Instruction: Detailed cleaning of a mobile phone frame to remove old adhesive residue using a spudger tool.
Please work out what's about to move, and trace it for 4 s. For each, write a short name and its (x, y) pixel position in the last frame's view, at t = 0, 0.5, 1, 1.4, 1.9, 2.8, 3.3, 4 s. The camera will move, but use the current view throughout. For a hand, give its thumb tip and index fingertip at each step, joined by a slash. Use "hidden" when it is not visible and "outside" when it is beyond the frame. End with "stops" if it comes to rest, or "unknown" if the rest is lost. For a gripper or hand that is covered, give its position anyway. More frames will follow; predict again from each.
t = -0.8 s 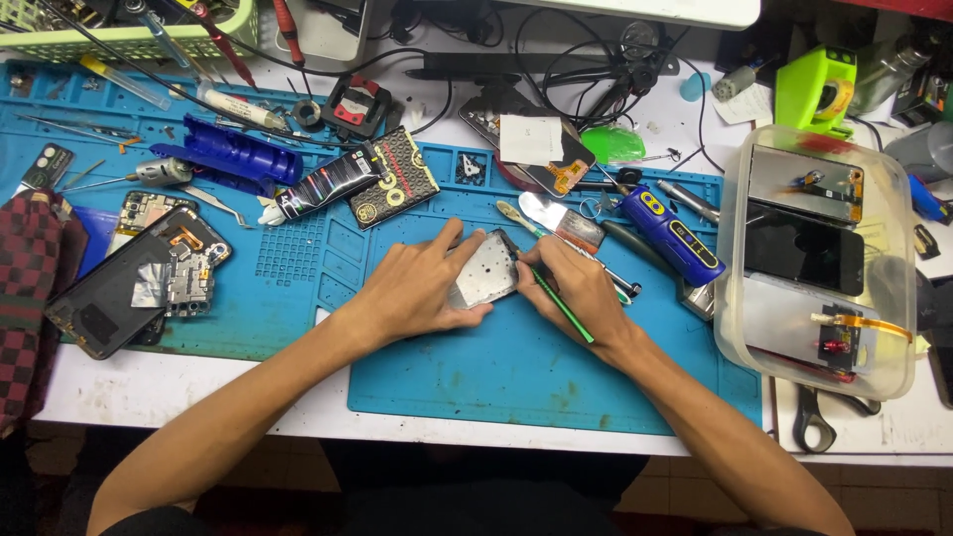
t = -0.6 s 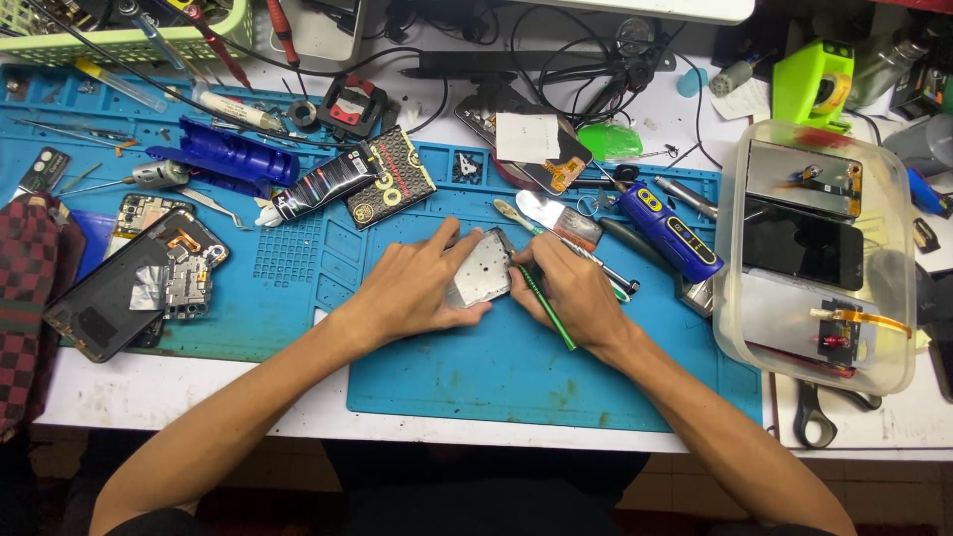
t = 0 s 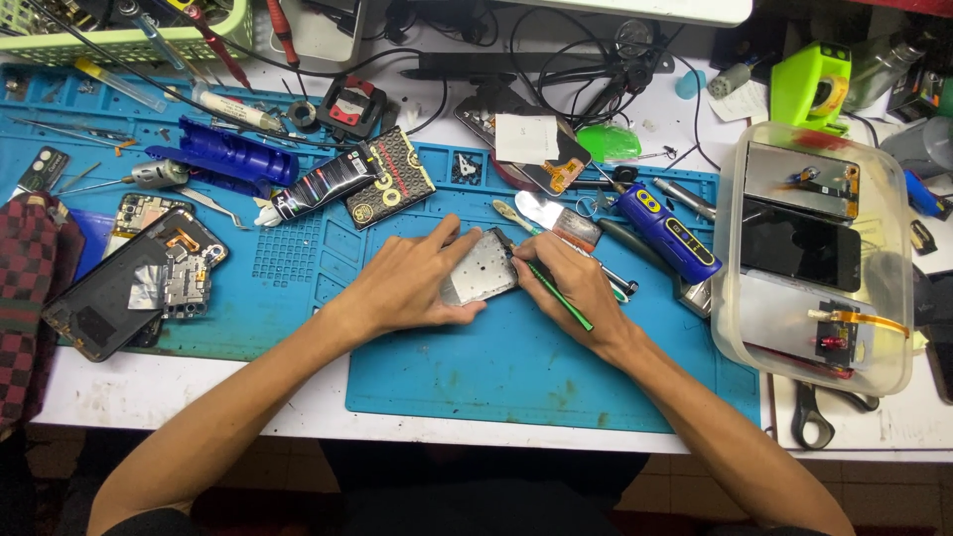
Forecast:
phone frame: (479, 270) (480, 269) (480, 269) (482, 268) (481, 270) (498, 288) stops
left hand: (479, 309)/(478, 236) (477, 308)/(478, 236) (477, 309)/(479, 235) (478, 310)/(479, 235) (479, 311)/(479, 234) (497, 316)/(511, 255) (498, 320)/(517, 258) (498, 327)/(505, 252)
right hand: (515, 259)/(517, 259) (512, 257)/(515, 258) (515, 258)/(518, 257) (515, 260)/(520, 259) (525, 253)/(521, 244) (536, 253)/(537, 257) (535, 262)/(547, 276) (541, 260)/(547, 266)

